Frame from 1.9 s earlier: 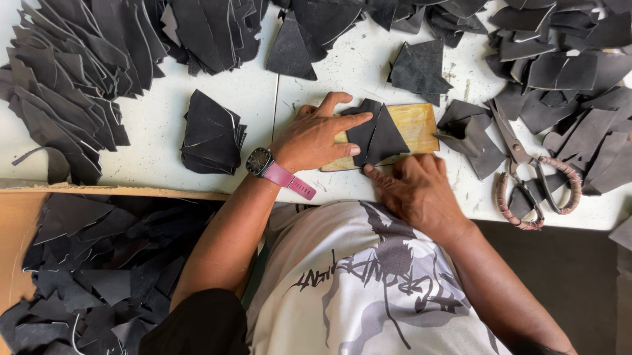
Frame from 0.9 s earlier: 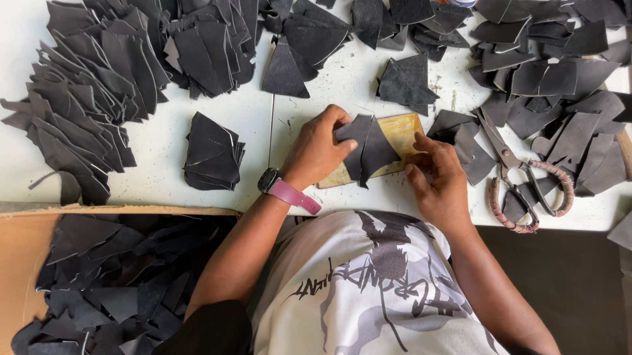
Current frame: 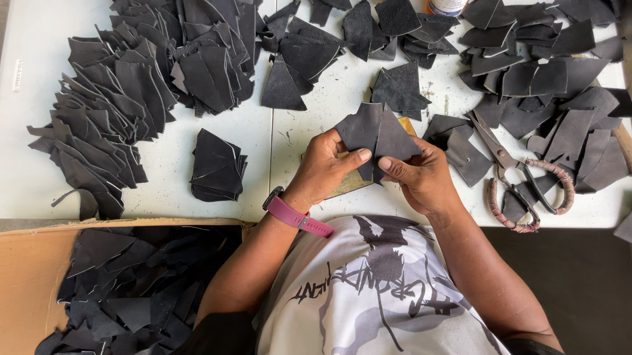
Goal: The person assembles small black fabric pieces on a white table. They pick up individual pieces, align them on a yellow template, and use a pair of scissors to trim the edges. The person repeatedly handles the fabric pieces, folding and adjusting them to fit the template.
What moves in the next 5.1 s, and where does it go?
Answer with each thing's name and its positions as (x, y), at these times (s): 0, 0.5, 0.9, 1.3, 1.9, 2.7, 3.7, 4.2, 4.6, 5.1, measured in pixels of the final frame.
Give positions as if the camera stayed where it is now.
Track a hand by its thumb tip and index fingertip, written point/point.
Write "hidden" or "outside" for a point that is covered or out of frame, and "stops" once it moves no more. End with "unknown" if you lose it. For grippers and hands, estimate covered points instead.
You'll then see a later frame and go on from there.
black fabric piece with notched edge: (362, 132) (365, 142) (359, 129) (363, 129) (363, 130) (357, 139) (359, 143) (360, 160) (359, 161) (358, 165)
triangular black fabric piece: (394, 141) (394, 152) (395, 143) (396, 143) (395, 142) (388, 151) (386, 153) (386, 167) stops
left hand: (367, 153)/(371, 136) (366, 163)/(372, 150) (364, 150)/(366, 129) (368, 152)/(368, 132) (369, 153)/(367, 132) (363, 138)/(362, 128) (370, 147)/(369, 126) (371, 138)/(376, 124) (367, 138)/(370, 124) (370, 139)/(375, 130)
right hand: (386, 161)/(384, 140) (389, 171)/(381, 155) (391, 159)/(383, 144) (388, 157)/(383, 140) (386, 159)/(382, 143) (390, 145)/(396, 140) (384, 151)/(389, 146) (389, 146)/(388, 140) (387, 144)/(385, 141) (386, 144)/(385, 145)

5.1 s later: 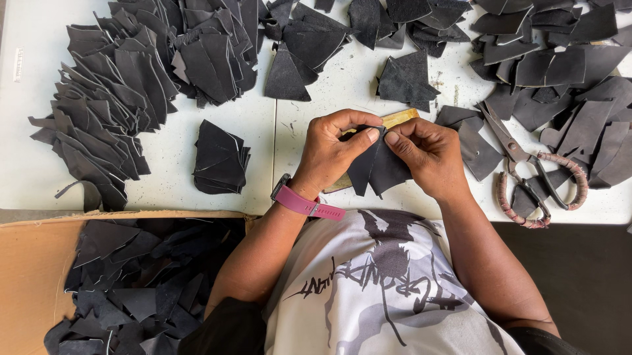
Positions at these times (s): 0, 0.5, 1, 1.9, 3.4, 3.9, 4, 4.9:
black fabric piece with notched edge: (361, 160) (367, 138) (361, 157) (375, 161) (370, 168) (372, 169) (372, 170) (355, 132)
triangular black fabric piece: (388, 166) (378, 172) (384, 166) (403, 169) (399, 176) (398, 179) (398, 179) (378, 127)
left hand: (374, 134)/(379, 124) (378, 135)/(381, 118) (370, 142)/(362, 114) (385, 145)/(389, 130) (377, 144)/(379, 125) (381, 145)/(381, 131) (381, 145)/(381, 134) (360, 155)/(355, 123)
right hand: (391, 138)/(390, 139) (387, 142)/(390, 137) (384, 147)/(389, 146) (405, 151)/(404, 148) (395, 147)/(397, 144) (398, 141)/(398, 143) (398, 143)/(399, 146) (372, 167)/(371, 136)

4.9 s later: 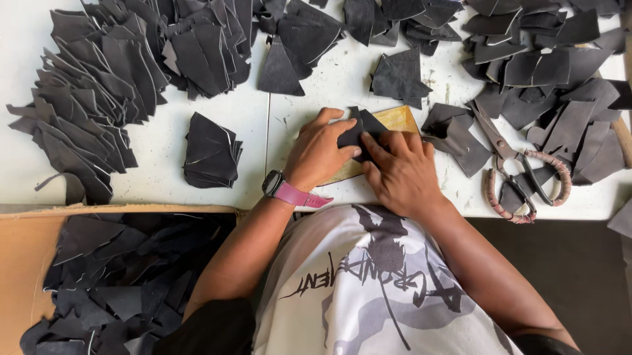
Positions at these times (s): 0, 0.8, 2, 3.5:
left hand: (355, 156)/(351, 124) (354, 155)/(349, 124) (356, 153)/(351, 121) (351, 132)/(340, 124)
right hand: (367, 166)/(366, 136) (372, 171)/(364, 136) (372, 162)/(366, 129) (377, 161)/(403, 100)

